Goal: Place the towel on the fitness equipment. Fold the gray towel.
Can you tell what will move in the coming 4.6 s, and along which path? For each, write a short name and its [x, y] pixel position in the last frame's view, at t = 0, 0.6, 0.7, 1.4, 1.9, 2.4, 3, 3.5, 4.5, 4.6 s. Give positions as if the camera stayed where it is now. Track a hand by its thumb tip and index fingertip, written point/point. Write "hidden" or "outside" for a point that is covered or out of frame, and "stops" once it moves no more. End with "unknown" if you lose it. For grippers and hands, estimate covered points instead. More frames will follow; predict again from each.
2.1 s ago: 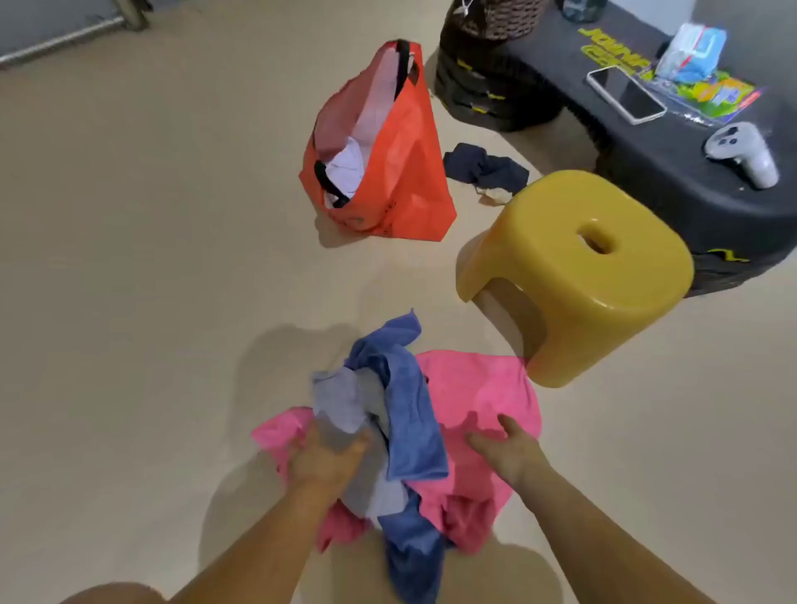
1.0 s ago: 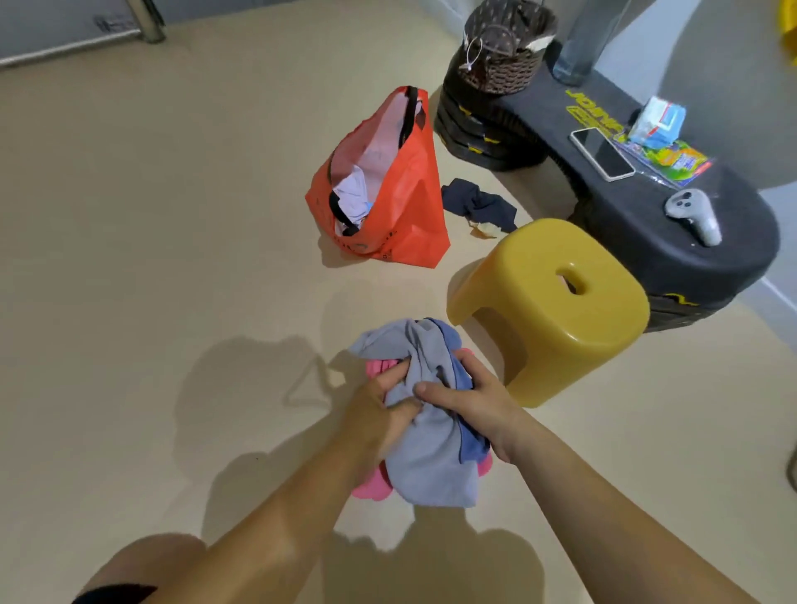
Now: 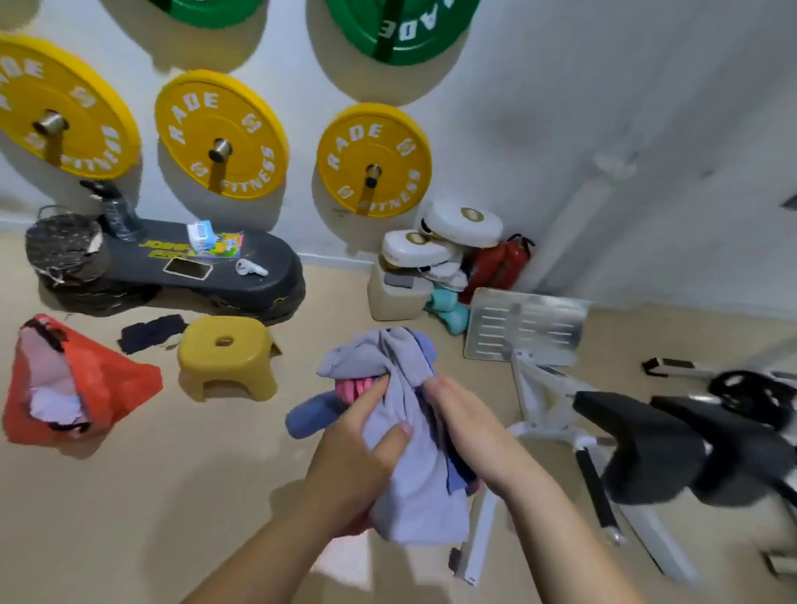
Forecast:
gray towel: [408, 436] outside outside outside outside outside outside outside outside outside
blue towel: [446, 423] outside outside outside outside outside outside outside outside outside
pink towel: [357, 399] outside outside outside [711, 432] [702, 423] [740, 497] stops
left hand: [407, 425]/[411, 383] outside outside outside outside/[778, 427] outside/[788, 432] outside outside outside outside
right hand: [425, 378]/[405, 389] outside outside outside outside/[791, 415] outside outside/[796, 428] outside/[794, 443] outside outside

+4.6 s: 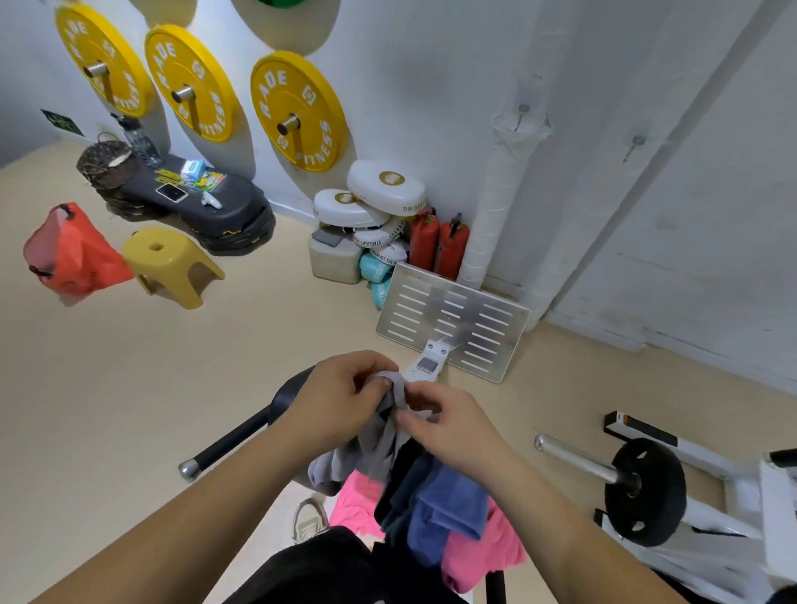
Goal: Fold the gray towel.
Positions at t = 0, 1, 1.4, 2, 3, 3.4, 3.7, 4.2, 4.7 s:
gray towel: [374, 433] [383, 333] [409, 378] [435, 409] [428, 430] [473, 420] [491, 395] [530, 387] [549, 428]
left hand: [378, 377]/[399, 377] [268, 315]/[282, 320] [341, 335]/[328, 366] [427, 370]/[436, 348] [437, 367]/[448, 339] [403, 434]/[380, 419] [394, 354]/[394, 353] [430, 353]/[418, 332] [456, 392]/[449, 389]
right hand: [398, 413]/[394, 395] [512, 252]/[499, 251] [495, 316]/[499, 352] [443, 394]/[447, 340] [459, 362]/[451, 364] [583, 330]/[585, 338] [661, 345]/[656, 351] [709, 350]/[707, 359] [739, 360]/[731, 367]

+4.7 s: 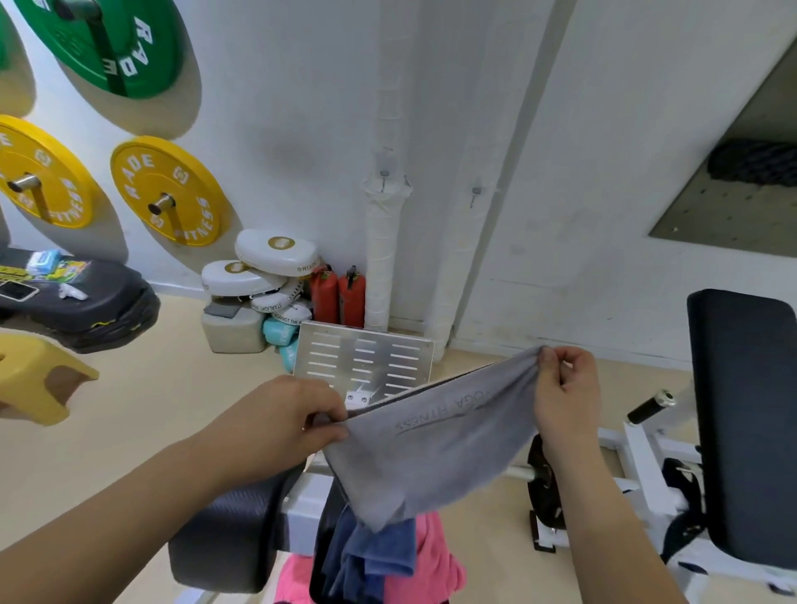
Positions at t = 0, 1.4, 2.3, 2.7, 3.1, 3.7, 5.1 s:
gray towel: [433, 438] [391, 440] [389, 453] [399, 467] [401, 439] [426, 436] [442, 472]
left hand: [347, 428]/[341, 428] [305, 374]/[301, 383] [389, 439]/[390, 405] [388, 427]/[394, 403] [378, 497]/[378, 465] [342, 480]/[346, 473] [349, 508]/[353, 498]
right hand: [551, 347]/[550, 353] [497, 389]/[486, 391] [401, 427]/[384, 419] [391, 418]/[385, 403] [419, 376]/[422, 392] [477, 371]/[475, 384] [486, 414]/[479, 419]

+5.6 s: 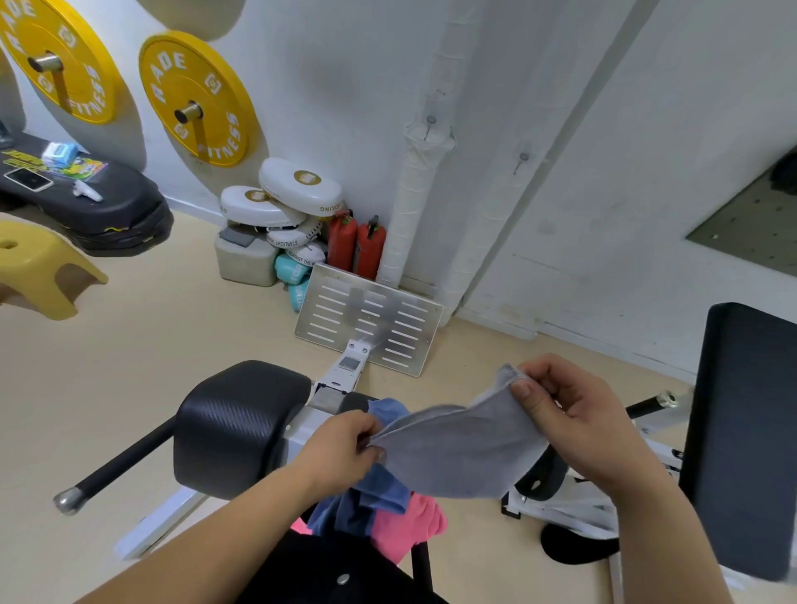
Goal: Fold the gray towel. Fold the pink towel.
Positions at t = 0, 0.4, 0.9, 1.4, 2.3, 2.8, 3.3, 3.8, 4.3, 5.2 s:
gray towel: [458, 445] [488, 457] [452, 421] [299, 423] [241, 415] [239, 410] [224, 389] stops
pink towel: [300, 526] [300, 526] [300, 526] [300, 526] [300, 526] [300, 526] [300, 526] [300, 526] [219, 563] outside
left hand: [376, 452]/[376, 445] [433, 487]/[456, 415] [380, 409]/[374, 409] [227, 358]/[214, 370] [225, 425]/[249, 397] [216, 442]/[240, 408] [190, 585]/[204, 560] [233, 556]/[240, 545] [232, 566]/[234, 564] outside
right hand: [514, 383]/[514, 390] [526, 380]/[526, 391] [544, 356]/[542, 368] [376, 377]/[370, 393] [267, 402]/[264, 384] [269, 442]/[258, 431] [247, 595]/outside [273, 550]/[277, 541] [286, 553]/[289, 555] [220, 565]/[209, 544]

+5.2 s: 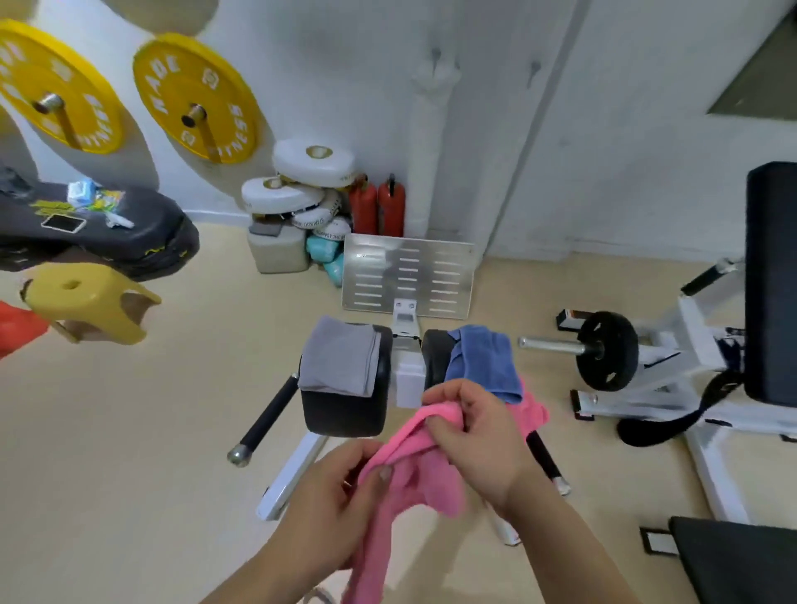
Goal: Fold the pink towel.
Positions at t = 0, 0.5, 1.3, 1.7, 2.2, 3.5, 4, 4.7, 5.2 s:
pink towel: [405, 479] [512, 293] [587, 169] [552, 205] [612, 213] [735, 262] [769, 299] [775, 323] [780, 338]
left hand: [382, 472]/[399, 471] [436, 320]/[453, 320] [535, 168]/[555, 139] [495, 149]/[511, 138] [529, 213]/[544, 210] [626, 227]/[640, 232] [693, 280]/[711, 280] [699, 311]/[719, 291] [698, 307]/[712, 291]
right hand: [431, 425]/[421, 408] [578, 203]/[567, 210] [547, 153]/[544, 149] [590, 250]/[587, 249] [597, 237]/[601, 245] [773, 245]/[762, 251] [704, 282]/[704, 279] [728, 316]/[699, 326] [732, 296]/[734, 297]

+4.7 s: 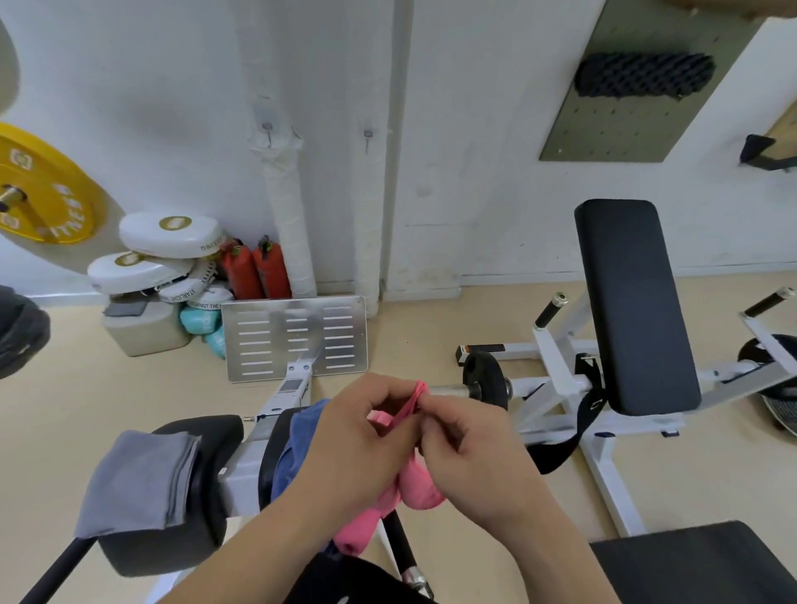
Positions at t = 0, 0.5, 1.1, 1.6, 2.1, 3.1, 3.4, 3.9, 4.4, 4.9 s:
pink towel: [408, 461] [418, 471] [445, 435] [472, 392] [443, 388] [290, 438] [219, 442] [69, 394] [82, 389] [103, 410]
left hand: [417, 415]/[427, 393] [414, 411]/[419, 395] [349, 454]/[372, 456] [358, 349]/[371, 345] [318, 321]/[334, 327] [289, 407]/[304, 399] [210, 411]/[235, 403] [70, 381]/[88, 385] outside/[13, 301] [113, 400]/[111, 387]
right hand: [432, 422]/[412, 435] [439, 397]/[432, 402] [536, 365]/[527, 371] [614, 348]/[605, 347] [578, 337]/[567, 341] [298, 403]/[288, 414] [215, 412]/[199, 418] [148, 386]/[134, 370] [139, 330]/[135, 320] [193, 375]/[224, 348]

